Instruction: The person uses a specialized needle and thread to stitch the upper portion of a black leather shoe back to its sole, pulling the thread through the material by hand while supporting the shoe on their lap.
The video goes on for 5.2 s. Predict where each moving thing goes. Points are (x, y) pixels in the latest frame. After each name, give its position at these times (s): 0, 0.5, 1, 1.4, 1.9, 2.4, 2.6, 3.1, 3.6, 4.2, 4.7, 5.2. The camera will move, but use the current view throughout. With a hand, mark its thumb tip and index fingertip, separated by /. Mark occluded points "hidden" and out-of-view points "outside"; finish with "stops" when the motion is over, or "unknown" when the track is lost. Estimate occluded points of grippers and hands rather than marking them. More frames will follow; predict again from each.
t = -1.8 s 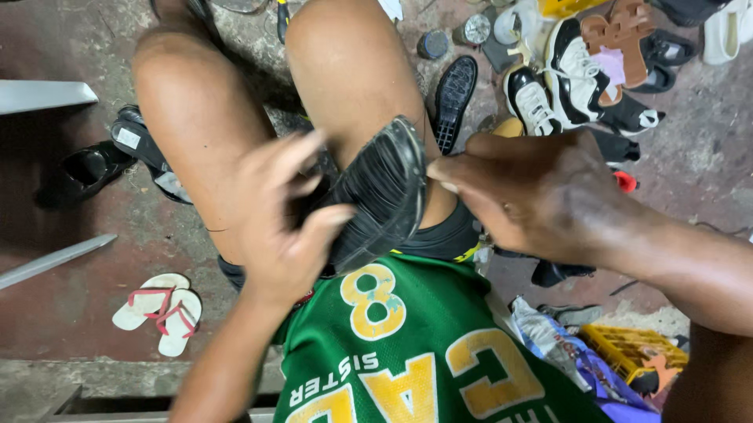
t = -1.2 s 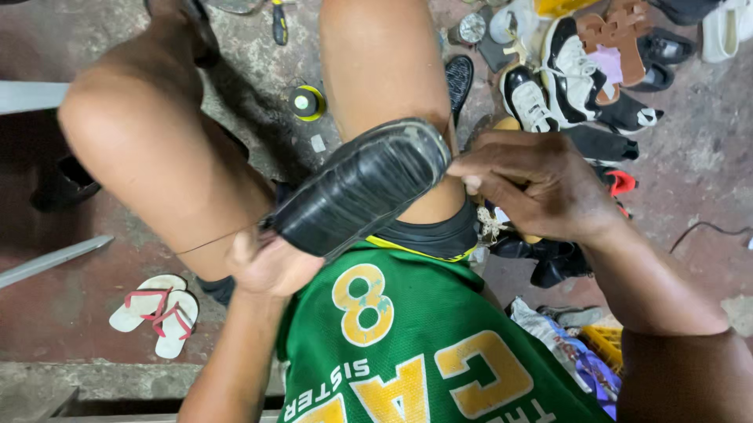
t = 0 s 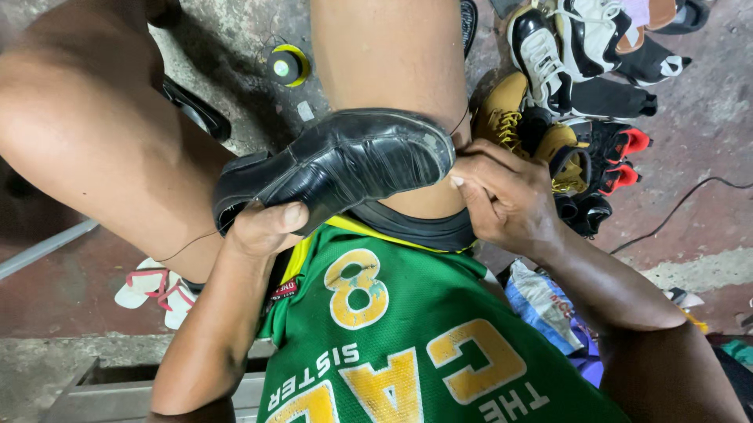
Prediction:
black leather loafer: (335, 167) (330, 173) (330, 152) (323, 139) (322, 132) (327, 124) (319, 127) (346, 107) (349, 105) (343, 136) (343, 141) (331, 148)
brass-handled stitching awl: hidden hidden (481, 128) (473, 117) (449, 126) (451, 125) (451, 125) (500, 108) (507, 93) hidden hidden (470, 103)
black stitching thread: (186, 247) (187, 256) (166, 268) (145, 270) (151, 259) (155, 249) (104, 277) (248, 193) (191, 228) (203, 216) (187, 227) (174, 227)
left hand: (298, 215)/(335, 155) (304, 216)/(336, 157) (239, 149)/(310, 128) (220, 206)/(299, 191) (237, 266)/(190, 224) (65, 266)/(68, 251) (266, 215)/(251, 188) (244, 237)/(243, 231) (308, 181)/(304, 174) (358, 176)/(369, 124) (355, 168)/(369, 122) (342, 174)/(355, 131)
right hand: (460, 174)/(451, 173) (448, 173)/(443, 172) (465, 143)/(487, 107) (277, 243)/(313, 213) (295, 178)/(337, 187) (300, 167)/(339, 177) (304, 175)/(336, 187) (304, 178)/(327, 170) (311, 193)/(315, 176) (421, 149)/(467, 60) (433, 108)/(441, 75) (471, 140)/(470, 130)

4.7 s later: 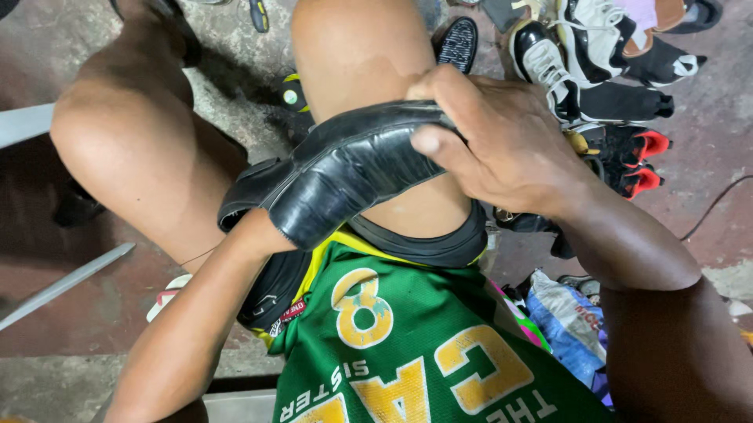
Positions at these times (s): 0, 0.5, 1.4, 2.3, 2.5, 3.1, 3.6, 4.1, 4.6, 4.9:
black leather loafer: (341, 168) (332, 173) (321, 174) (315, 169) (311, 175) (309, 170) (305, 181) (300, 193) (328, 178) (328, 178)
brass-handled stitching awl: hidden (463, 125) hidden hidden hidden hidden (436, 144) (480, 149) (471, 175) (472, 170)
black stitching thread: (198, 256) (187, 258) (176, 266) hidden hidden hidden hidden (413, 156) (429, 164) (428, 163)
left hand: (356, 191)/(368, 146) (343, 197)/(355, 155) (320, 197)/(332, 162) (305, 189)/(319, 160) (302, 187)/(315, 158) (296, 197)/(312, 170) unknown
right hand: (423, 135)/(429, 103) (466, 160)/(464, 151) (464, 150)/(441, 138) (448, 157)/(439, 145) (441, 162)/(430, 149) (444, 152)/(433, 138) (406, 173)/(458, 142) (432, 160)/(487, 145) (434, 196)/(476, 178) (439, 230)/(443, 176)

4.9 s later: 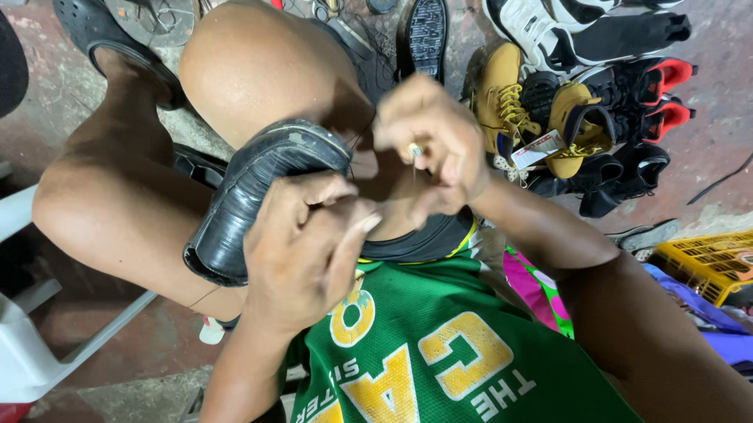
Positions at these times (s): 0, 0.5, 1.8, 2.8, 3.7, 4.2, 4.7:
black leather loafer: (259, 197) (259, 197) (262, 188) (280, 207) (297, 171) stops
brass-handled stitching awl: (415, 153) hidden hidden (533, 150) (425, 119) (418, 122) (408, 142)
black stitching thread: (362, 159) (361, 214) (391, 195) (205, 301) (191, 292) (184, 291) hidden
left hand: (364, 212)/(362, 206) (343, 219)/(356, 182) (438, 249)/(370, 134) (207, 305)/(150, 288) (122, 343)/(135, 368) (254, 257)/(237, 239) (240, 235)/(250, 244)
right hand: (389, 224)/(392, 165) (419, 201)/(417, 194) outside/(611, 3) (565, 159)/(516, 98) (374, 150)/(391, 64) (365, 153)/(387, 63) (365, 184)/(370, 63)

